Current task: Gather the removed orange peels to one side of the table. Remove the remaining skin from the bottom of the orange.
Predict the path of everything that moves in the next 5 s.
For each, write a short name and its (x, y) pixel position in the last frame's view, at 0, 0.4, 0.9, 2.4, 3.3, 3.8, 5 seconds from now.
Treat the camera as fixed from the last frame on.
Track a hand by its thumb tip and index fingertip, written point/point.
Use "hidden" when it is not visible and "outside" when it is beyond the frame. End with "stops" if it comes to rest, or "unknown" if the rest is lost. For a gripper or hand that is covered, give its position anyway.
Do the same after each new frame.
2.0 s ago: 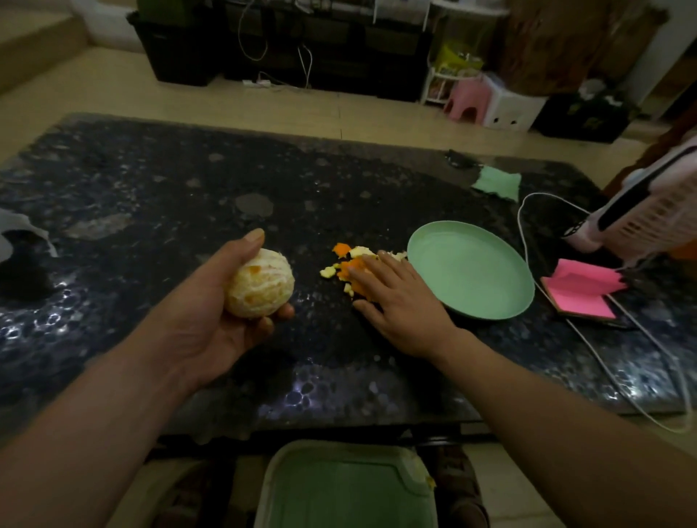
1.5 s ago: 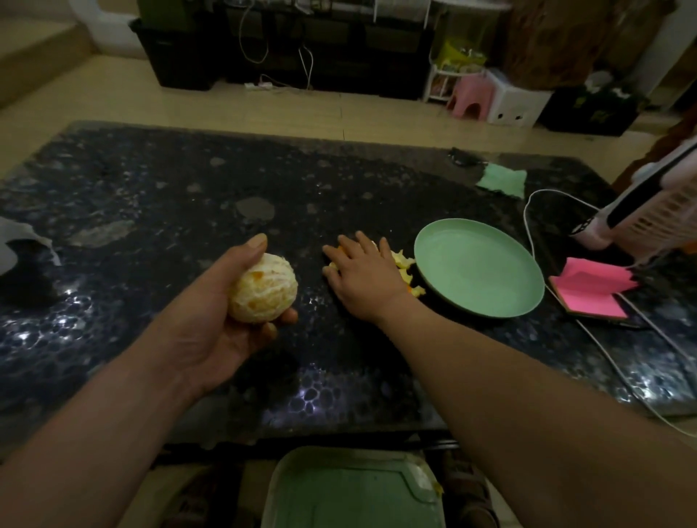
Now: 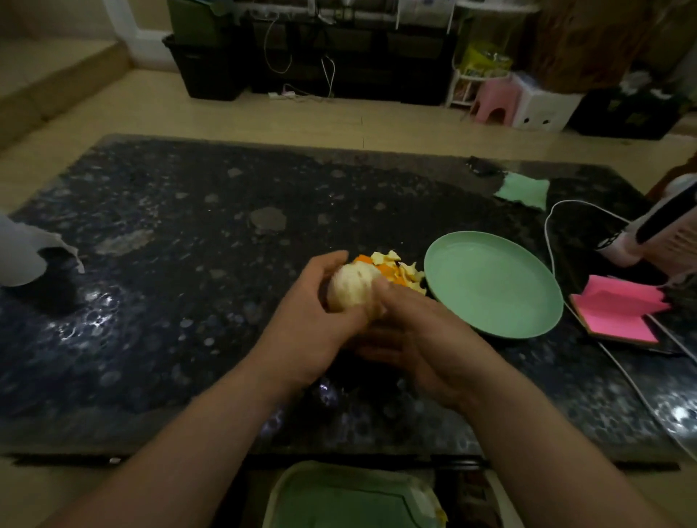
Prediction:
peeled orange: (355, 290) (380, 265) (361, 278) (364, 287) (352, 277) (350, 287) (327, 276)
left hand: (377, 308)/(352, 253) (351, 250)/(402, 265) (351, 260)/(377, 262) (374, 275)/(371, 262) (355, 253)/(369, 256) (357, 260)/(372, 265) (320, 250)/(333, 264)
right hand: (373, 283)/(353, 286) (369, 299)/(387, 239) (375, 307)/(389, 305) (395, 289)/(403, 309) (389, 272)/(395, 294) (386, 271)/(390, 293) (394, 307)/(395, 305)

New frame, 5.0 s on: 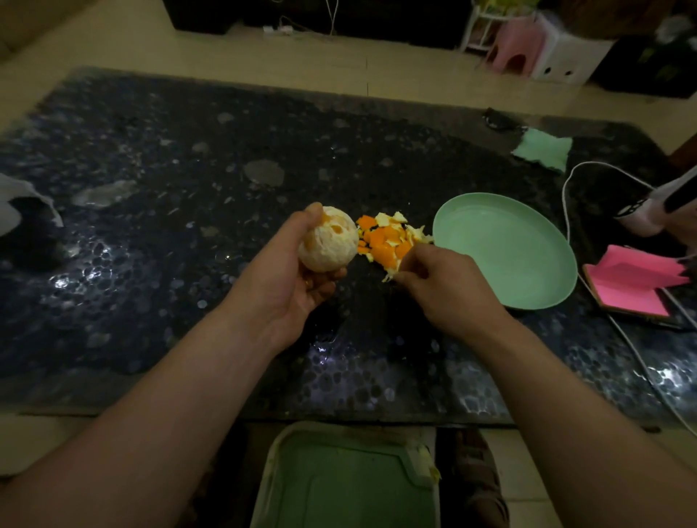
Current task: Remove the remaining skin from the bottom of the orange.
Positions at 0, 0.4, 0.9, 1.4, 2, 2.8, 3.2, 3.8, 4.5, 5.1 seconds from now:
peeled orange: (328, 240) (348, 242) (356, 243) (347, 232) (353, 237) (350, 235) (350, 247) (353, 245) (345, 240) (345, 237)
left hand: (321, 210)/(335, 226) (344, 222)/(363, 227) (373, 235)/(358, 216) (338, 213)/(355, 215) (366, 230)/(352, 212) (336, 215)/(359, 217) (351, 230)/(352, 230) (373, 249)/(342, 227) (356, 231)/(336, 224) (355, 226)/(335, 223)
right hand: (398, 274)/(399, 271) (379, 239)/(382, 249) (392, 251)/(393, 265) (407, 237)/(400, 250) (388, 244)/(385, 253) (407, 243)/(396, 250) (406, 253)/(405, 259) (382, 254)/(389, 266) (412, 241)/(406, 263) (391, 241)/(405, 249)

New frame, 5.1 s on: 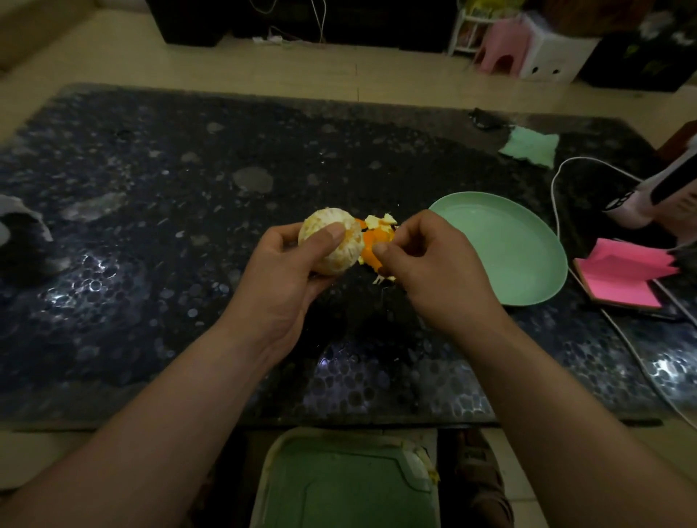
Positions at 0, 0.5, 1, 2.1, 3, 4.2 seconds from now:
left hand: (339, 229)/(322, 227) (350, 240)/(324, 220) (359, 249)/(330, 220) (332, 226)/(333, 226) (336, 225)/(330, 222) (318, 218)/(346, 217)
right hand: (378, 243)/(392, 250) (364, 245)/(368, 264) (369, 251)/(374, 270) (375, 245)/(377, 250) (383, 239)/(375, 249) (382, 238)/(385, 249)

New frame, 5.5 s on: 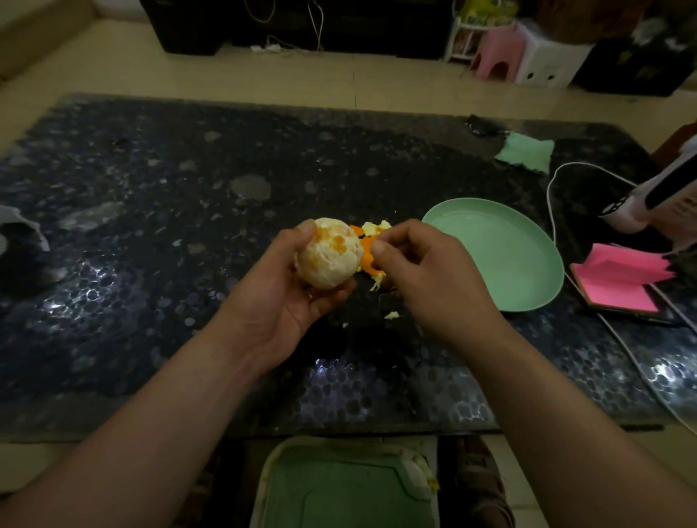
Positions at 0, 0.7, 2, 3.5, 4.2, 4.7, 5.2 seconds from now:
left hand: (312, 225)/(338, 235) (339, 242)/(340, 246) (319, 229)/(350, 229) (314, 227)/(342, 228) (310, 226)/(340, 225) (328, 240)/(349, 244) (306, 221)/(349, 233)
right hand: (378, 245)/(377, 250) (374, 256)/(377, 266) (381, 238)/(381, 259) (368, 256)/(369, 273) (374, 259)/(375, 266) (374, 267)/(377, 278) (375, 256)/(378, 267)

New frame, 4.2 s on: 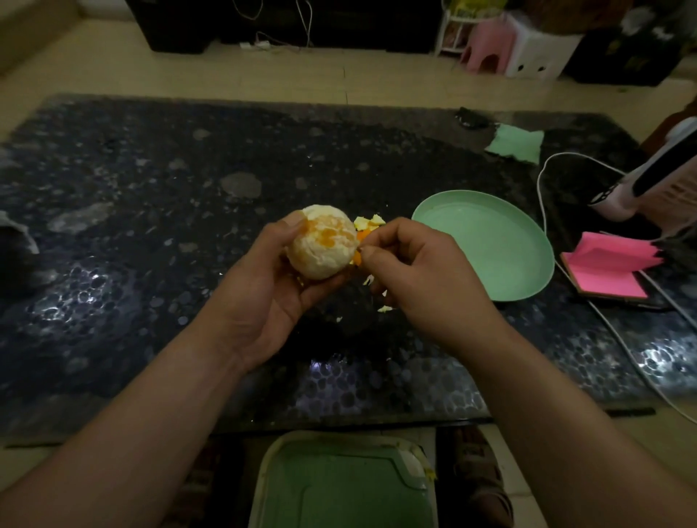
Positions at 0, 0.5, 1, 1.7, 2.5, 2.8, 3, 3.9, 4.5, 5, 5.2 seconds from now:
peeled orange: (321, 242) (329, 250) (323, 244) (315, 247) (330, 252) (333, 251) (327, 249) (318, 244) (330, 250) (322, 243) (320, 244)
left hand: (299, 220)/(329, 219) (317, 234)/(340, 237) (295, 216)/(339, 227) (288, 220)/(335, 239) (311, 228)/(339, 236) (311, 227)/(342, 236) (302, 222)/(335, 230) (293, 216)/(336, 233) (310, 225)/(340, 232) (294, 216)/(340, 234) (292, 218)/(338, 237)
right hand: (364, 251)/(365, 259) (365, 260)/(367, 271) (365, 248)/(368, 260) (382, 262)/(381, 272) (360, 267)/(364, 282) (363, 271)/(371, 280) (362, 270)/(371, 279) (355, 252)/(359, 260) (364, 262)/(368, 271) (380, 246)/(372, 260) (376, 244)/(374, 262)

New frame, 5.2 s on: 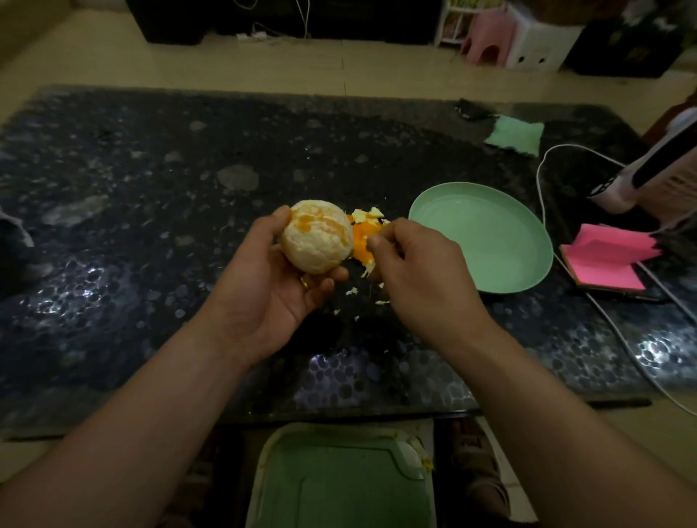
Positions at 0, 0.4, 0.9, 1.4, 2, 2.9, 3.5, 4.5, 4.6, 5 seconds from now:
peeled orange: (317, 236) (323, 241) (335, 249) (333, 249) (335, 248) (332, 244) (333, 247) (335, 251) (333, 250) (313, 242)
left hand: (289, 210)/(336, 228) (304, 212)/(337, 227) (330, 247)/(347, 230) (352, 251)/(330, 232) (349, 251)/(334, 235) (345, 247)/(329, 226) (324, 244)/(339, 237) (321, 248)/(339, 232) (317, 247)/(339, 231) (289, 232)/(329, 228)
right hand: (374, 236)/(372, 254) (388, 240)/(378, 247) (367, 237)/(369, 241) (364, 245)/(370, 247) (379, 245)/(371, 240) (377, 237)/(385, 249) (382, 233)/(381, 244) (397, 231)/(395, 243) (396, 233)/(394, 245) (396, 237)/(394, 246)

